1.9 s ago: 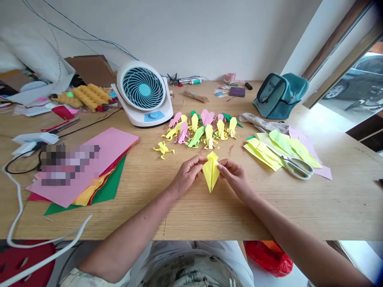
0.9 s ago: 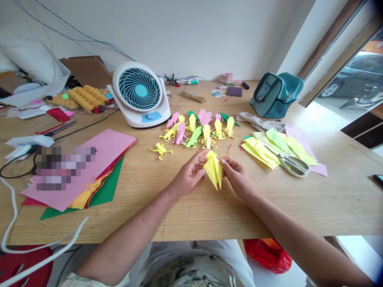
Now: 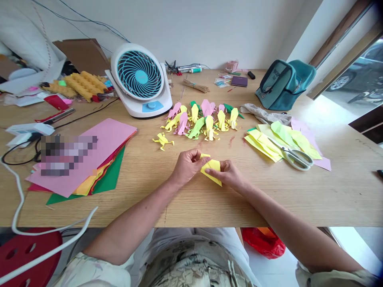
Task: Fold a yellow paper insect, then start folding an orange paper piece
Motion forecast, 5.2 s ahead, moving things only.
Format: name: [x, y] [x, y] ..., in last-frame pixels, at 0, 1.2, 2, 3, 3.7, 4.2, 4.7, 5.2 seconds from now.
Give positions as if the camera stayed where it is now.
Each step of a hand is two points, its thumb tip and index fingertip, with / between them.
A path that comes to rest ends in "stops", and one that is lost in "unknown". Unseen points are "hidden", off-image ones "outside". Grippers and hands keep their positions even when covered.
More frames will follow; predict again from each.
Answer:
partly folded yellow origami paper: [212, 168] [210, 156] [207, 160] [210, 186] [213, 195] [212, 199] stops
left hand: [211, 159]/[198, 165] [210, 157]/[202, 164] [205, 156]/[195, 163] [213, 185]/[195, 185] [213, 190]/[197, 194] [208, 206]/[216, 191] [209, 204]/[215, 194] [202, 198]/[210, 194]
right hand: [205, 172]/[214, 178] [208, 166]/[206, 176] [221, 163]/[219, 155] [225, 190]/[214, 177] [224, 194]/[215, 187] [222, 195]/[214, 192] [220, 196]/[212, 192] [221, 198]/[211, 197]

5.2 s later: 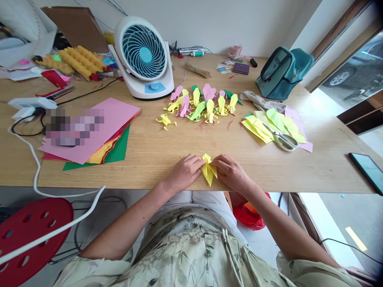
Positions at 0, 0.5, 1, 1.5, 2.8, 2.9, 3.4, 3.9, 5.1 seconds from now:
partly folded yellow origami paper: [208, 170] [207, 169] [208, 168] [207, 166] [209, 163] stops
right hand: [217, 169]/[209, 168] [215, 167]/[210, 166] [215, 163]/[213, 157] [215, 163]/[211, 162] [217, 163]/[213, 165] [217, 163]/[213, 165] [218, 163]/[212, 164] [223, 168]/[212, 160] [218, 166]/[211, 158]

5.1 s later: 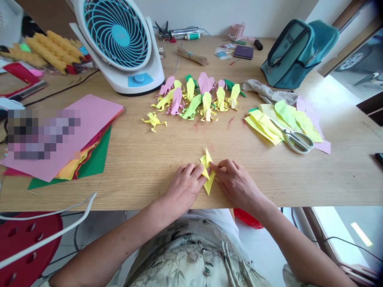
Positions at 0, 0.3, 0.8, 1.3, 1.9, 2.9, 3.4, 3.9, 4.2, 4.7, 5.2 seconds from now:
partly folded yellow origami paper: [208, 171] [207, 172] [209, 177] [207, 179] [205, 177] [205, 174] stops
left hand: [199, 183]/[207, 175] [198, 182]/[204, 177] [199, 187]/[210, 179] [199, 183]/[204, 182] [201, 172]/[198, 172] [193, 185]/[205, 177] [193, 188]/[205, 175] [196, 199]/[205, 174] [196, 201]/[203, 171] [197, 196]/[208, 170] [204, 183]/[208, 154]
right hand: [217, 177]/[208, 166] [212, 169]/[206, 156] [222, 177]/[212, 168] [216, 184]/[207, 174] [211, 189]/[207, 186] [210, 190]/[204, 183] [210, 190]/[202, 182] [209, 189]/[204, 176] stops

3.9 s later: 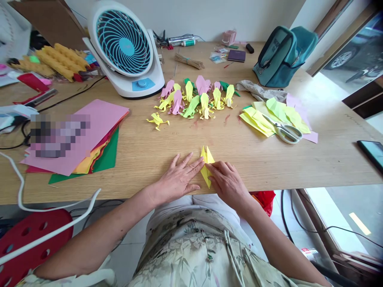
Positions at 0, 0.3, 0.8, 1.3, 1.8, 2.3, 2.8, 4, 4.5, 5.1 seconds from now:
partly folded yellow origami paper: [206, 165] [206, 165] [207, 164] [206, 164] [207, 170] [205, 166] [205, 166] [202, 140] [202, 145] [203, 163]
left hand: [199, 187]/[206, 164] [199, 188]/[204, 162] [200, 184]/[209, 161] [206, 172]/[208, 146] [211, 172]/[218, 151] [210, 147]/[213, 132] [209, 155]/[208, 150] [204, 139]/[197, 146] [207, 145]/[202, 142] [204, 162]/[207, 154]
right hand: [210, 177]/[205, 166] [209, 177]/[205, 165] [209, 177]/[203, 166] [209, 177]/[204, 167] [209, 177]/[205, 171] [210, 179]/[204, 168] [213, 163]/[213, 162] [198, 147]/[201, 142] [204, 138]/[208, 145] [211, 159]/[211, 158]

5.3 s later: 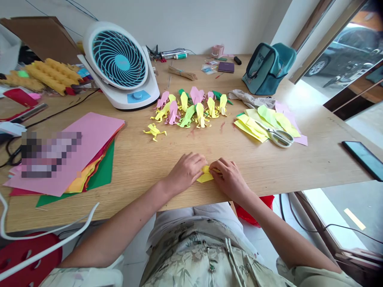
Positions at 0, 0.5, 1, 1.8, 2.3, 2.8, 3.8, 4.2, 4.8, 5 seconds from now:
partly folded yellow origami paper: [205, 174] [205, 172] [206, 173] [202, 176] [206, 184] [208, 191] stops
left hand: [204, 171]/[208, 166] [211, 200]/[208, 171] [213, 210]/[210, 174] [202, 201]/[194, 172] [205, 206]/[211, 189] [204, 207]/[209, 200] [206, 204]/[211, 199] [207, 205]/[211, 202] [207, 200]/[210, 199] [207, 195]/[207, 197]
right hand: [212, 170]/[210, 171] [204, 197]/[204, 171] [216, 192]/[220, 169] [209, 197]/[211, 172] [214, 206]/[214, 180] [216, 205]/[214, 199] [216, 202]/[211, 201] [216, 206]/[210, 204] [214, 198]/[212, 201] [216, 201]/[213, 200]

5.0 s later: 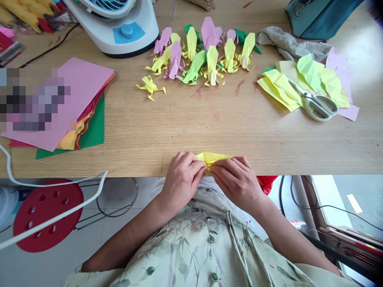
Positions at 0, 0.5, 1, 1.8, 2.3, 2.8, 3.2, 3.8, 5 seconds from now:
right hand: [215, 174]/[211, 173] [222, 166]/[216, 167] [221, 169]/[218, 171] [223, 164]/[224, 168] [224, 164]/[225, 169] [228, 164]/[228, 167] [228, 163]/[230, 168] [227, 182]/[215, 171] [229, 179]/[220, 166]

